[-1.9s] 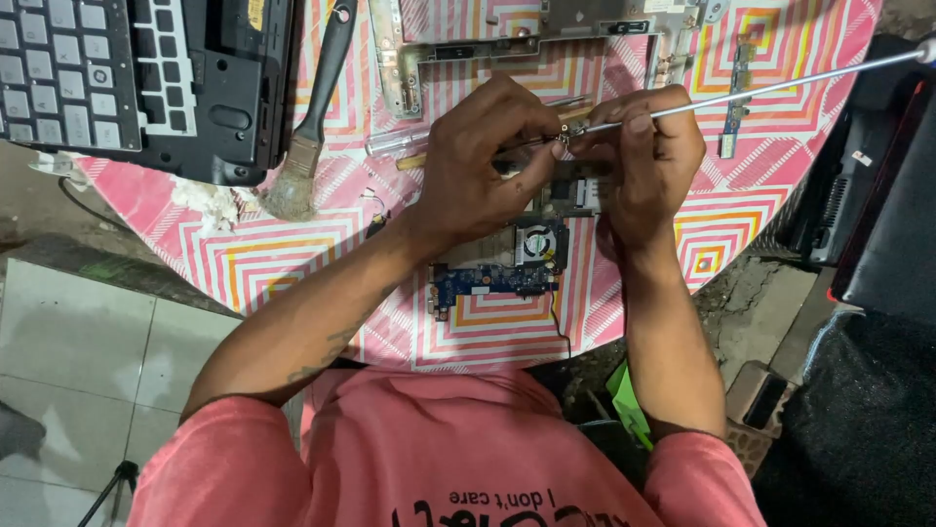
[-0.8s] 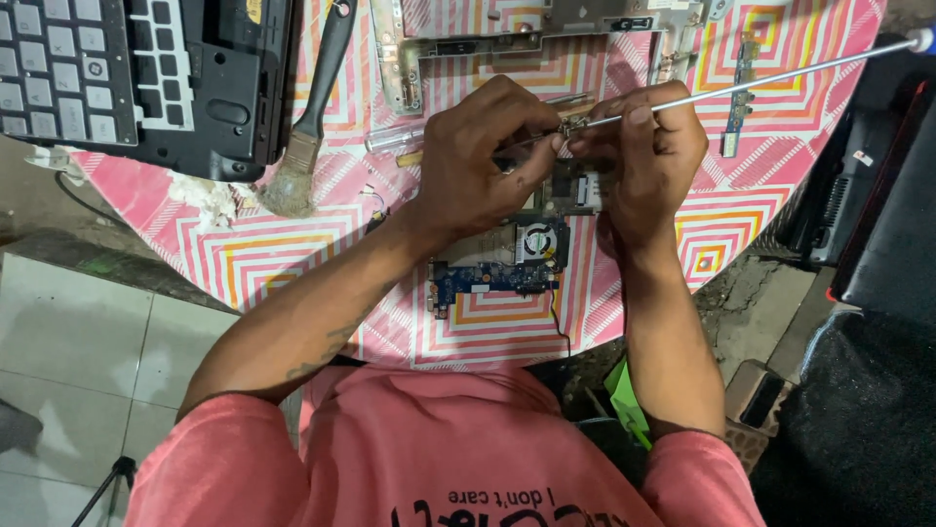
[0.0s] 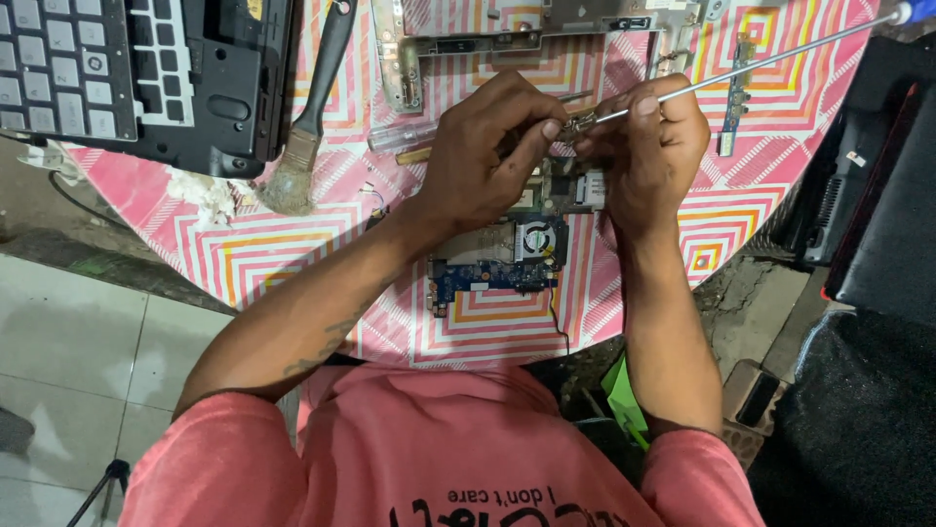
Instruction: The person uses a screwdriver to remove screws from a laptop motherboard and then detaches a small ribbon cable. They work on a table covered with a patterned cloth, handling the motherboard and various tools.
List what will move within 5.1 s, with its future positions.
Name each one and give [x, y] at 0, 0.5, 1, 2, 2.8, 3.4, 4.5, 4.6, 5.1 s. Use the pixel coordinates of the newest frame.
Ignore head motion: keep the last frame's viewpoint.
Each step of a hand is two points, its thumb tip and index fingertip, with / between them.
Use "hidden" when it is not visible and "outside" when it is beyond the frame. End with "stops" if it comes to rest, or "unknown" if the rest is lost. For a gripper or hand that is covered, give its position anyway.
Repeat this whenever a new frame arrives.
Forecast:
long screwdriver with blue and white handle: [753, 67] [755, 72] [748, 82] [701, 68] [708, 72] [708, 73] [733, 75] stops
left hand: [552, 121]/[560, 127] [562, 129]/[568, 114] [557, 127]/[551, 127] [565, 137]/[562, 151] [565, 154]/[569, 139] [575, 152]/[566, 143] [573, 152]/[565, 136] [569, 152]/[575, 126] [556, 143]/[569, 139]

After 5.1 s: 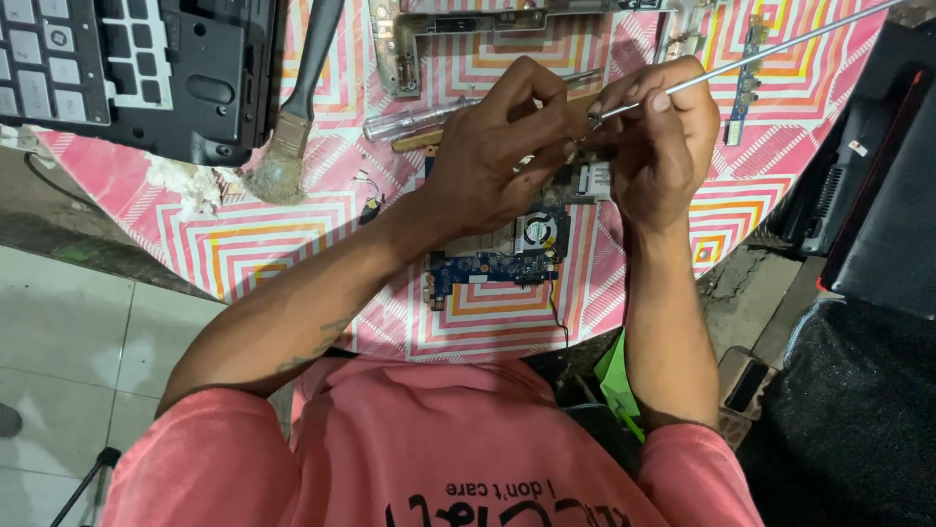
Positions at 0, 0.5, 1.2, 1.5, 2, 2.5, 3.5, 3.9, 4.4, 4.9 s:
long screwdriver with blue and white handle: [753, 57] [752, 59] [757, 61] [758, 61] [756, 61] [740, 60] [727, 58] [717, 60] stops
left hand: [562, 131]/[576, 127] [571, 137]/[579, 115] [580, 139]/[573, 127] [573, 134]/[568, 130] [578, 137]/[578, 124] [579, 143]/[570, 132] [571, 111]/[578, 116] [570, 111]/[577, 125] [563, 124]/[577, 121] [570, 125]/[563, 129]
right hand: [655, 91]/[639, 99] [657, 92]/[642, 101] [661, 93]/[642, 98] [659, 95]/[644, 97] [660, 93]/[644, 99] [660, 89]/[646, 100] [671, 78]/[652, 90] [665, 78]/[647, 93] [664, 82]/[647, 96] [660, 84]/[639, 97]

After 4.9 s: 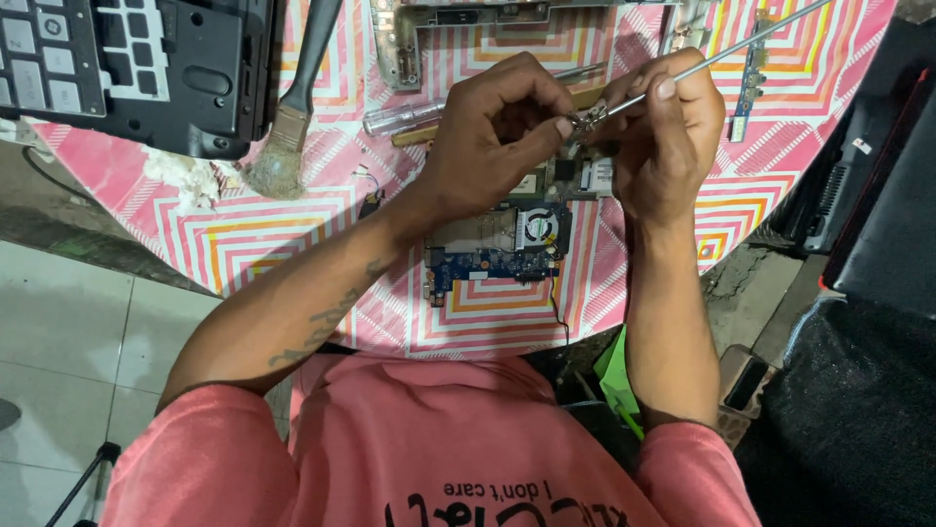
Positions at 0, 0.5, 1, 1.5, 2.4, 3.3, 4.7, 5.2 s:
long screwdriver with blue and white handle: [721, 56] [719, 53] [720, 54] [736, 55] [810, 74] stops
left hand: [573, 120]/[565, 124] [562, 115]/[575, 121] [571, 121]/[562, 122] [559, 91]/[552, 96] [568, 102]/[565, 103] [571, 105]/[575, 93] [565, 100]/[562, 112] [562, 100]/[561, 115]
right hand: [664, 79]/[642, 92] [663, 74]/[643, 90] [660, 72]/[641, 90] [685, 72]/[664, 85] [762, 76]/[720, 85] [761, 72]/[720, 87] stops

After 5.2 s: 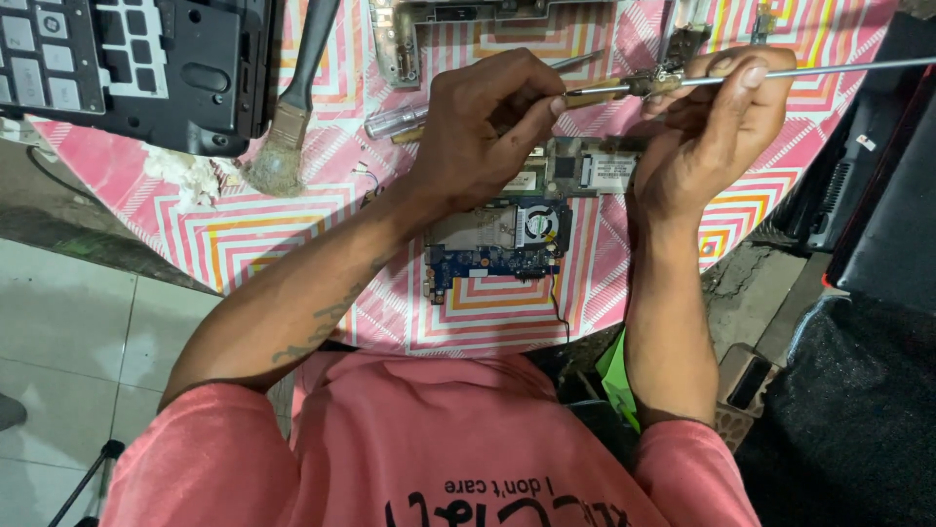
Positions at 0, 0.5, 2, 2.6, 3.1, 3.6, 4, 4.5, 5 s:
long screwdriver with blue and white handle: [812, 72] [831, 75] [661, 320] [727, 330] [721, 324] [723, 330] [726, 349] [701, 369] [698, 363]
left hand: [560, 97]/[560, 113] [566, 100]/[564, 109] [538, 114]/[545, 102] [539, 111]/[538, 108] [539, 112]/[537, 111] [540, 113]/[538, 110] [538, 114]/[534, 112] [546, 121]/[561, 104] [564, 160]/[564, 159]
right hand: [757, 66]/[721, 85] [771, 72]/[747, 75] [541, 283]/[539, 273] [632, 297]/[632, 286] [611, 294]/[613, 280] [605, 290]/[608, 277] [603, 290]/[606, 281] [569, 285]/[591, 294] [564, 283]/[602, 312]

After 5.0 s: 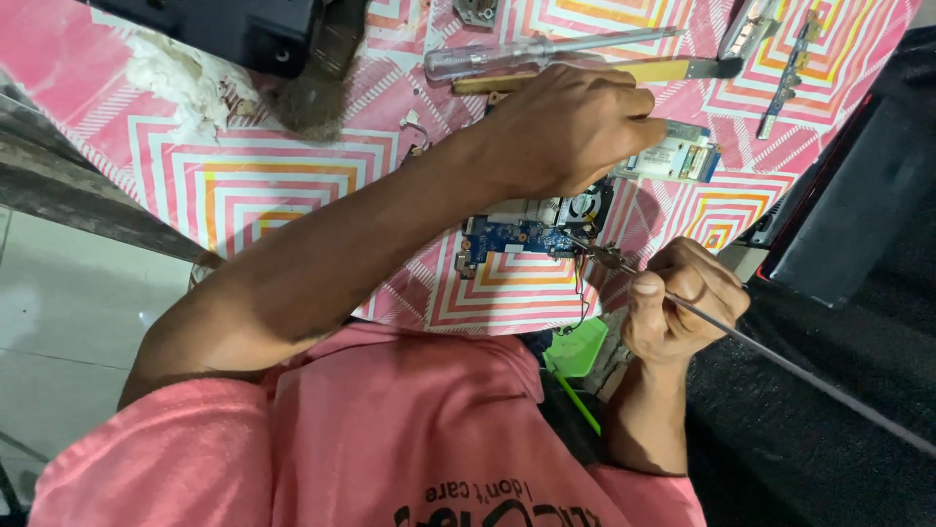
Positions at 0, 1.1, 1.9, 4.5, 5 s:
long screwdriver with blue and white handle: [782, 362] [817, 354] [811, 359] hidden hidden
left hand: [627, 143]/[624, 141] [717, 325]/[705, 316] [753, 326]/[760, 325] [521, 210]/[616, 113] [522, 210]/[616, 110]
right hand: [648, 275]/[664, 304] [656, 285]/[665, 272] [639, 274]/[675, 276] unknown

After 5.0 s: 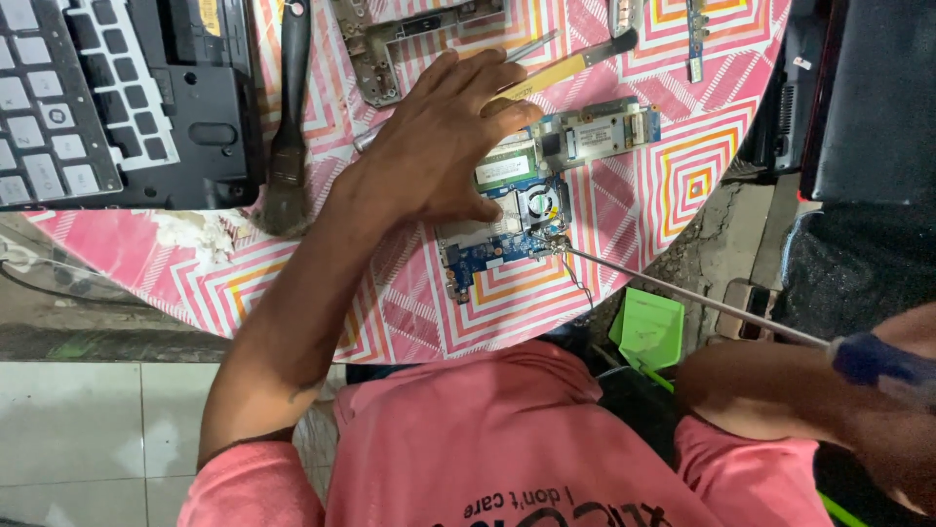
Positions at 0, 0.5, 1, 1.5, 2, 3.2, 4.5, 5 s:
long screwdriver with blue and white handle: hidden [775, 312] [814, 300] [722, 259] [717, 255] [670, 254] [694, 227] [696, 234]
left hand: [494, 225]/[538, 113] [501, 226]/[544, 115] [500, 222]/[540, 118] [644, 230]/[648, 228] [600, 206]/[592, 202] [505, 119]/[492, 126] [463, 98]/[466, 116] [634, 226]/[628, 248]

